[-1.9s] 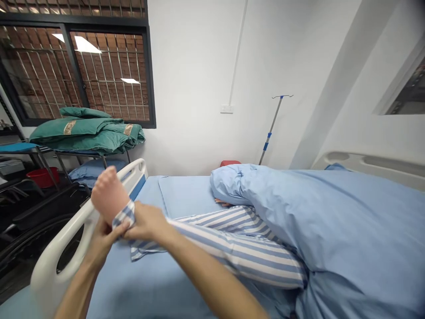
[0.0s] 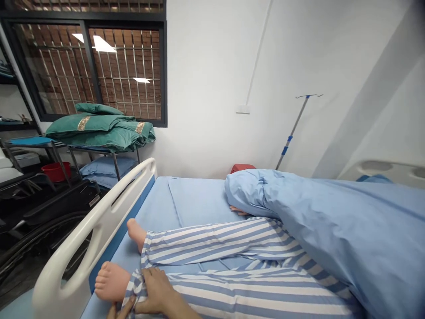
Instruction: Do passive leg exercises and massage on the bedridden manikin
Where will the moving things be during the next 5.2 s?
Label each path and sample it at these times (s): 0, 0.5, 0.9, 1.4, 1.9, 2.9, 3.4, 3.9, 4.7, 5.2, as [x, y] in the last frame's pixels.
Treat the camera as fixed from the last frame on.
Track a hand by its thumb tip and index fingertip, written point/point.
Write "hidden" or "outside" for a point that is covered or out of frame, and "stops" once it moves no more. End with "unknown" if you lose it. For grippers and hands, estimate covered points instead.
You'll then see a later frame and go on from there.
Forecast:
manikin leg in striped pajamas: [229, 294] [230, 282] stops
manikin leg in striped pajamas: [218, 242] [218, 242] [219, 239] [219, 231] [230, 218] [230, 212] [226, 223] [227, 216] [237, 204] [230, 213]
left hand: [133, 296]/[130, 294] [166, 256]/[164, 250] [169, 244]/[172, 228] unknown
right hand: [139, 309]/[143, 276] [226, 264]/[223, 261] [224, 257]/[220, 255] [227, 260]/[223, 258] [227, 232]/[222, 230] [234, 230]/[231, 230] [228, 240]/[222, 234] [229, 233]/[225, 233] [240, 225]/[239, 221] [235, 230]/[233, 230]

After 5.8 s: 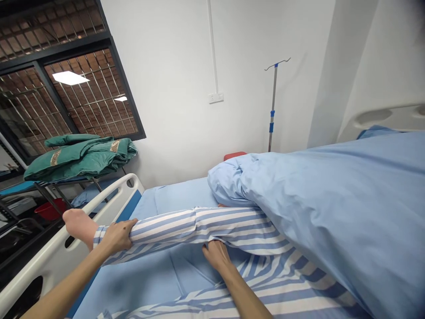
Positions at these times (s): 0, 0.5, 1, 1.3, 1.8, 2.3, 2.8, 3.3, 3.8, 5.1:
manikin leg in striped pajamas: [198, 226] [207, 212] [212, 204] [208, 208] [197, 231] [197, 231] [195, 240] [197, 247] [195, 240] [196, 251]
left hand: [129, 242]/[139, 225] [157, 251]/[158, 233] [179, 253]/[175, 237] [164, 256]/[165, 237] [129, 246]/[139, 230] [127, 252]/[134, 237] [132, 261]/[139, 245] [135, 265]/[142, 252] [129, 254]/[138, 243] [133, 271]/[142, 253]
right hand: [206, 244]/[204, 241] [209, 233]/[208, 231] [213, 231]/[213, 225] [211, 233]/[212, 229] [204, 250]/[204, 248] [204, 252]/[205, 251] [205, 263]/[207, 257] [209, 272]/[211, 267] [206, 263]/[208, 259] [207, 272]/[203, 263]

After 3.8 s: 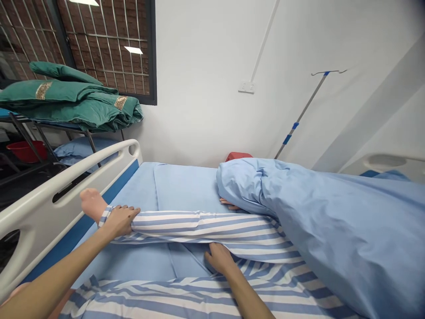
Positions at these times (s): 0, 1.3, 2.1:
manikin leg in striped pajamas: [199, 228] [196, 238] [195, 238]
left hand: [128, 226]/[138, 216] [126, 242]/[138, 225] [133, 248]/[144, 225]
right hand: [208, 252]/[208, 248] [207, 261]/[203, 251] [209, 262]/[203, 252]

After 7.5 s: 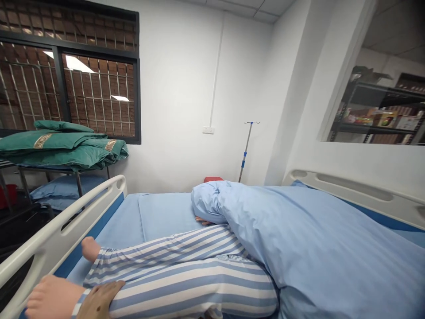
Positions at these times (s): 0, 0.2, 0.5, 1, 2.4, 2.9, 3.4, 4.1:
manikin leg in striped pajamas: [199, 285] [197, 287] [190, 296] [200, 272] [191, 300] [185, 308] [189, 296] [185, 315]
right hand: [80, 287]/[82, 293] [11, 284]/[20, 294] outside/[1, 298] [214, 298]/[209, 290] unknown

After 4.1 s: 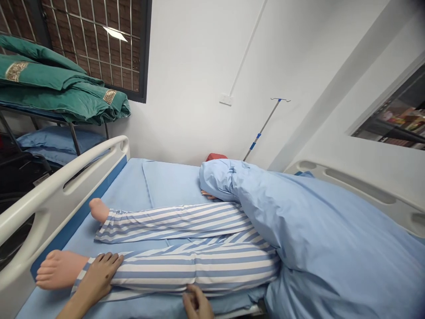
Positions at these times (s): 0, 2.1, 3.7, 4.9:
right hand: [183, 289]/[185, 288] [204, 255]/[202, 256] [201, 255]/[200, 258] [200, 256]/[200, 260]

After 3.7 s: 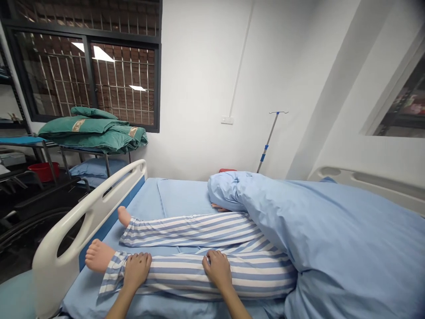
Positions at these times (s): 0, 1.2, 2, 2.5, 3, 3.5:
left hand: [145, 261]/[150, 256] [105, 268]/[102, 263] [142, 252]/[143, 252] [149, 249]/[148, 256] [148, 251]/[148, 255] unknown
right hand: [207, 256]/[207, 259] [207, 256]/[207, 261] [209, 256]/[209, 258] [209, 256]/[208, 258] [191, 250]/[187, 248] [153, 248]/[150, 247]

